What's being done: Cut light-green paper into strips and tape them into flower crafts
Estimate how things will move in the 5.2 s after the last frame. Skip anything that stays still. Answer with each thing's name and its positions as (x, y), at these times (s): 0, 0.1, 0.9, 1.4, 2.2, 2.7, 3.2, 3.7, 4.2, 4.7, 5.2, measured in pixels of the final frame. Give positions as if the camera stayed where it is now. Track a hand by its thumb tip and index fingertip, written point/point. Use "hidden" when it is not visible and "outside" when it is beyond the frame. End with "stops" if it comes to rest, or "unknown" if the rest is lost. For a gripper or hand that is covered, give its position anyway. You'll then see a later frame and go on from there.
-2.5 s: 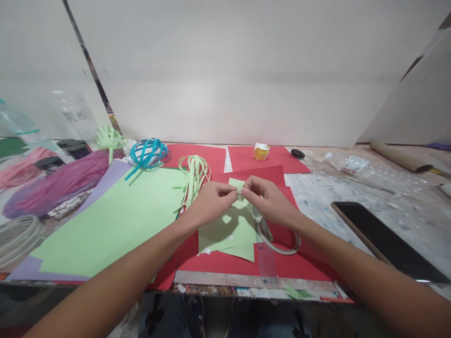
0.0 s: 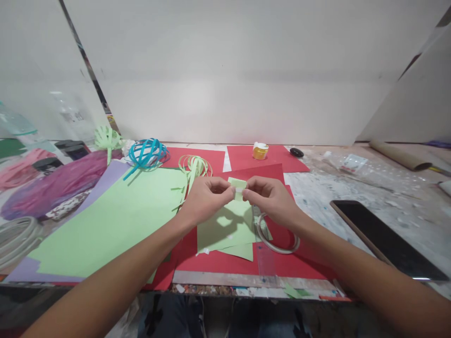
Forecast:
left hand: (234, 190)/(233, 200) (235, 190)/(233, 201) (238, 192)/(242, 192) (238, 190)/(244, 190) (236, 195)/(241, 195) (237, 196)/(241, 198) (237, 196)/(241, 198) (237, 195)/(240, 197) (235, 193)/(238, 197) (235, 193)/(238, 195) (225, 189)/(225, 193)

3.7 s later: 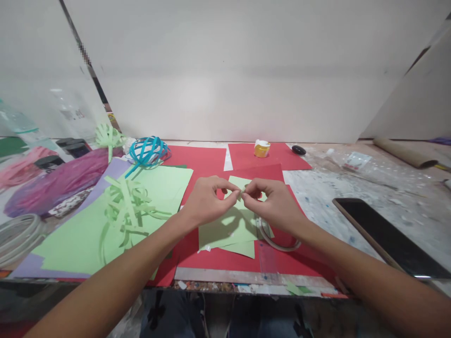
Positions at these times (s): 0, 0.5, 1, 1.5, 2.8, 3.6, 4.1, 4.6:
small light-green paper square: (242, 189) (242, 189) (242, 188) (242, 182) (244, 191) (247, 179) (239, 178) (237, 193)
left hand: (238, 192)/(242, 195) (236, 191)/(240, 194) (237, 191)/(240, 193) (226, 186)/(226, 191) (238, 195)/(240, 196) (233, 195)/(231, 198) (236, 184)/(236, 187) (234, 196)/(234, 198)
right hand: (245, 196)/(247, 202) (243, 195)/(246, 201) (244, 194)/(246, 201) (247, 187)/(249, 192) (242, 191)/(243, 197) (252, 175)/(251, 181) (248, 179)/(249, 183) (241, 194)/(239, 199)

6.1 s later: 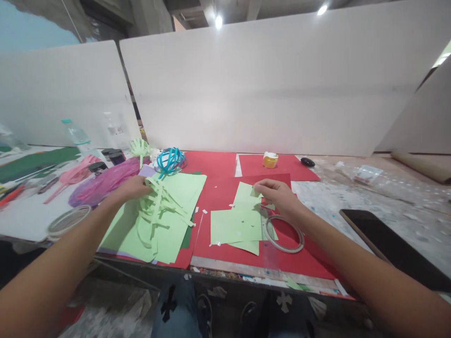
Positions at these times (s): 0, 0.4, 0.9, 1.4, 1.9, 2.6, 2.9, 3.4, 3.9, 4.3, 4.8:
small light-green paper square: (255, 192) (263, 183) (247, 192) (243, 194) (246, 191) (239, 198) (238, 199) (238, 200) hidden hidden hidden
light-green paper strip flower: hidden (205, 203) (233, 223) (232, 222) (233, 222) (233, 222) (232, 222) (231, 224) (231, 222) stops
right hand: (254, 186)/(255, 193) (264, 177)/(263, 184) (251, 192)/(247, 192) (247, 189)/(248, 196) (249, 188)/(251, 195) (242, 195)/(243, 201) (241, 197)/(243, 203) (239, 200)/(240, 206) (252, 220)/(238, 201) (245, 219)/(236, 199) (248, 209)/(240, 206)

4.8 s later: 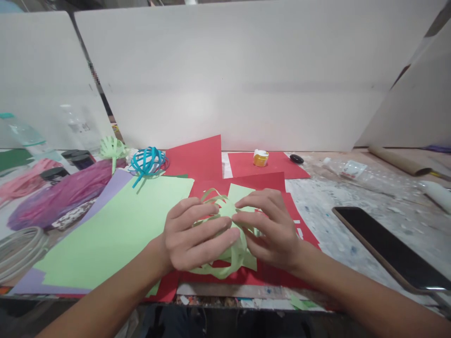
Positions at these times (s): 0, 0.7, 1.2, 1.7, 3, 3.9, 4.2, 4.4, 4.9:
light-green paper strip flower: (225, 235) (231, 234) (241, 208) (250, 201) (208, 151) (181, 179) (172, 180) stops
light-green paper sheet: (240, 192) (240, 192) (240, 192) (240, 192) (240, 192) (240, 192) (240, 192) (243, 212) (248, 212)
left hand: (224, 232)/(233, 232) (217, 206)/(229, 210) (242, 190)/(238, 187) (249, 173)/(245, 177) (163, 140)/(167, 141) (177, 166)/(174, 163) (159, 154)/(154, 142) (212, 169)/(213, 159) (233, 206)/(227, 198)
right hand: (245, 221)/(236, 220) (250, 211)/(238, 215) (251, 191)/(243, 192) (252, 171)/(255, 179) (210, 140)/(209, 137) (221, 169)/(218, 158) unknown

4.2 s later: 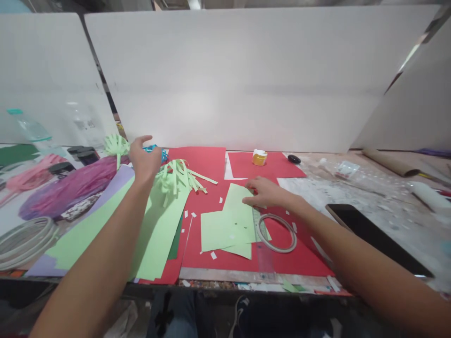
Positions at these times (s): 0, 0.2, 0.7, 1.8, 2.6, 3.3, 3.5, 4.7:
light-green paper sheet: (228, 229) (228, 229) (228, 229) (229, 196) (228, 181) (226, 179) (231, 188) (234, 181)
light-green paper sheet: (238, 204) (243, 205) (246, 204) (236, 221) stops
left hand: (162, 151)/(157, 139) (212, 166)/(213, 157) (232, 200)/(226, 194) (231, 188)/(232, 190) (211, 177)/(212, 179) (209, 161)/(213, 166) (222, 170)/(221, 169) unknown

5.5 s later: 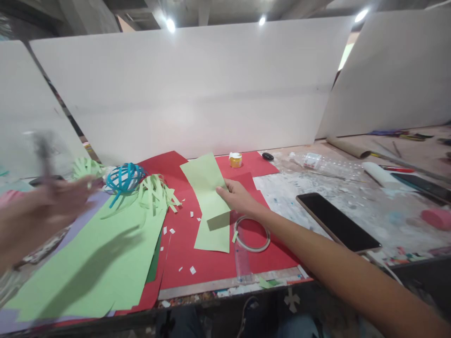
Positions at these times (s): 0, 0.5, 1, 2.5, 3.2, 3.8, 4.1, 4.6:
light-green paper sheet: (207, 189) (207, 187) (199, 197) (190, 185) (192, 189) (196, 192) (191, 187) (192, 188)
small metal thread snips: hidden (216, 178) (233, 173) (216, 188) (222, 188) (229, 189) (227, 193) (223, 190)
right hand: (217, 189)/(213, 191) (213, 188)/(215, 181) (229, 180)/(237, 180) (219, 188)/(224, 201) (222, 189)/(232, 197) (226, 183)/(235, 192) (223, 187)/(233, 196) (223, 189)/(230, 201)

